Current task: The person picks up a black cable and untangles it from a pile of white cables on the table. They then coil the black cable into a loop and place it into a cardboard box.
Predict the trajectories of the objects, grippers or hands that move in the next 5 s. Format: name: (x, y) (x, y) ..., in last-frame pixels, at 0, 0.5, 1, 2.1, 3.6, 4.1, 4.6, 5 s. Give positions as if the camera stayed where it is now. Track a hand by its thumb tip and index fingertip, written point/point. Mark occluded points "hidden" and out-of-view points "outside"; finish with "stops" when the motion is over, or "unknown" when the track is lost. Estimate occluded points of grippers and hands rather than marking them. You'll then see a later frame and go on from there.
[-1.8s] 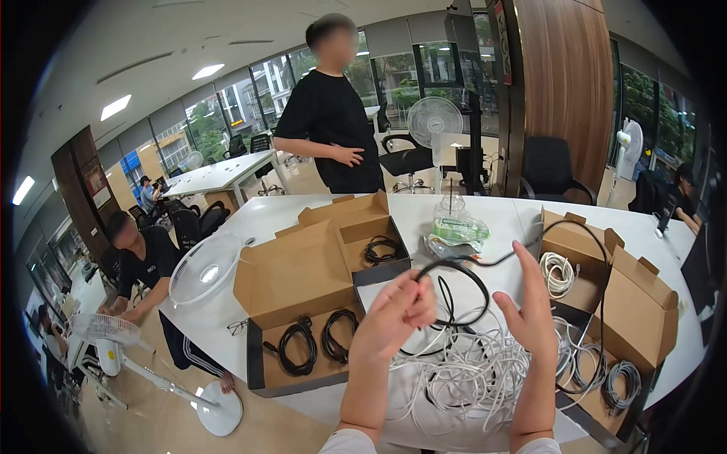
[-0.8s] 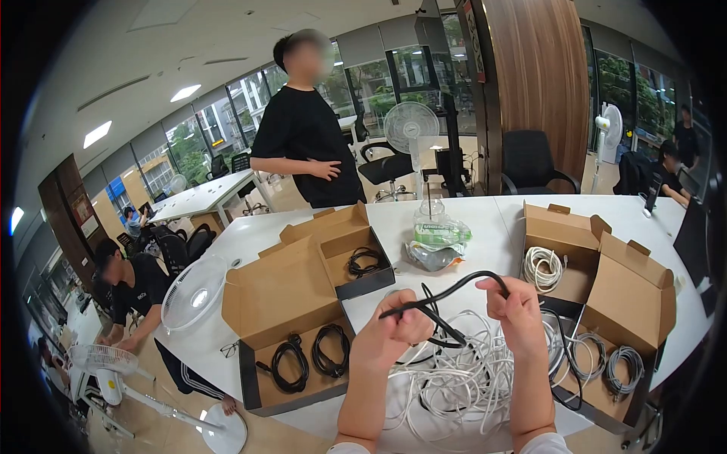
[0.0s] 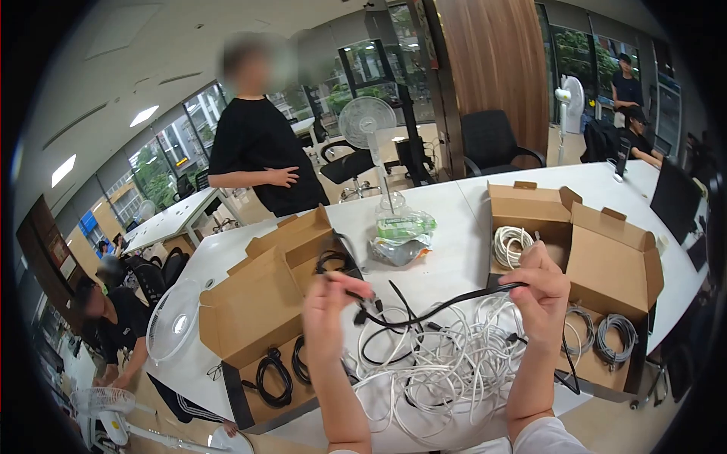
thick black cable: (445, 304) (421, 250) (418, 308) (422, 257) (363, 275) (415, 276) (410, 283) (378, 286)
left hand: (336, 280)/(350, 282) (280, 283)/(290, 278) (409, 300)/(405, 290) (253, 291)/(267, 307) (432, 297)/(486, 315) (395, 285)/(418, 274) (431, 328)/(433, 324) (420, 321)/(420, 315)
right hand: (503, 295)/(503, 280) (481, 278)/(483, 269) (452, 311)/(455, 296) (501, 303)/(504, 282) (470, 291)/(431, 305) (470, 387)/(450, 395) (447, 328)/(452, 290) (439, 320)/(424, 325)

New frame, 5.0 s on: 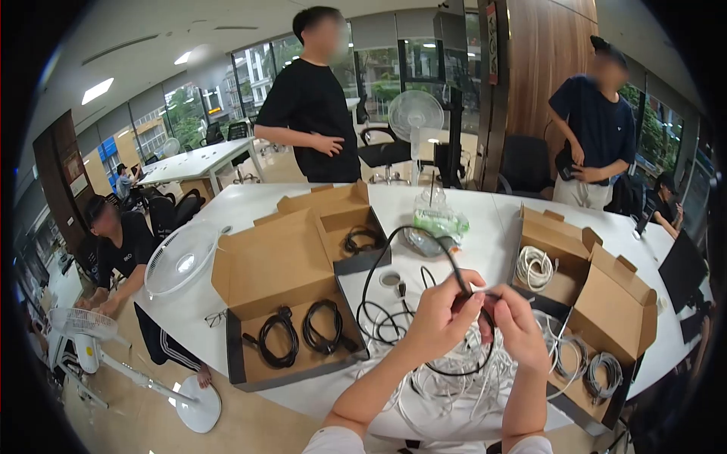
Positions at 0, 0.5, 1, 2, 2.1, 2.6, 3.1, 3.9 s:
thick black cable: (449, 259) (471, 306) (493, 322) (500, 284) (504, 281) (513, 288) (500, 239) (502, 252)
left hand: (483, 297)/(481, 292) (480, 342)/(473, 306) (480, 345)/(464, 322) (489, 305)/(483, 321) (489, 308)/(482, 318) (461, 308)/(466, 291) (443, 275)/(455, 287) (419, 248)/(436, 251)
right hand: (495, 300)/(477, 304) (482, 313)/(485, 309) (512, 318)/(515, 315) (520, 279)/(514, 280) (530, 275)/(521, 277) (569, 275)/(556, 274) (536, 255)/(525, 249) (556, 252)/(551, 236)

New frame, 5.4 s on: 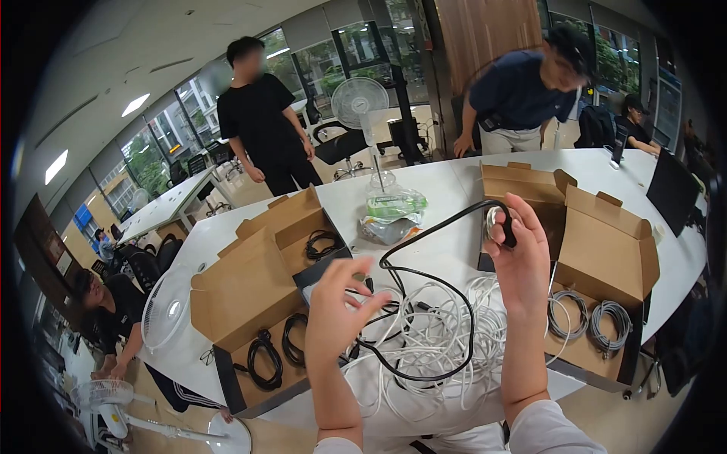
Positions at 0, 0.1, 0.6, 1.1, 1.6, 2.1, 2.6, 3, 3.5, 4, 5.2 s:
thick black cable: (437, 279) (433, 278) (417, 308) (392, 310) (391, 300) (387, 293) (428, 291) (430, 297) (429, 286) (436, 242) outside
left hand: (388, 295)/(372, 260) (377, 283)/(361, 250) (353, 258)/(367, 260) (307, 253)/(321, 240) (294, 263)/(306, 243) (292, 262)/(292, 234) (361, 278)/(348, 236) (348, 299)/(360, 270) (387, 286)/(393, 268) (317, 293)/(342, 293) outside
right hand: (516, 223)/(507, 195) (516, 227)/(507, 198) (484, 268)/(485, 211) (447, 315)/(431, 242) (444, 294)/(425, 240) (444, 299)/(439, 236) (447, 292)/(472, 202) (445, 292)/(466, 206) (486, 231)/(479, 224) (580, 157)/(564, 147) unknown

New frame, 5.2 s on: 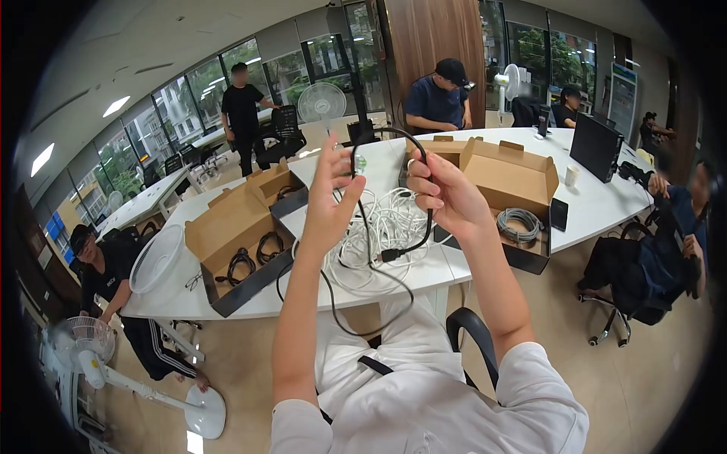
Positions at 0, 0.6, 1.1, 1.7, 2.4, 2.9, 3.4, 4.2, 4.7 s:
thick black cable: (369, 244) (367, 245) (352, 254) (351, 273) (347, 276) (350, 291) (342, 288) (363, 293) (361, 294)
left hand: (363, 175)/(337, 137) (344, 230)/(355, 220) (329, 226)/(337, 223) (324, 238)/(330, 249) (315, 232)/(334, 221) (310, 227)/(316, 217) (316, 227)/(328, 223) (338, 241)/(346, 230) (301, 247)/(326, 249)
right hand: (433, 155)/(418, 157) (432, 151)/(435, 178) (386, 197)/(387, 220) (365, 225)/(352, 247) (371, 226)/(357, 232) (364, 256)/(363, 269) (331, 282)/(330, 267) (341, 282)/(355, 292) (342, 279)/(336, 282)

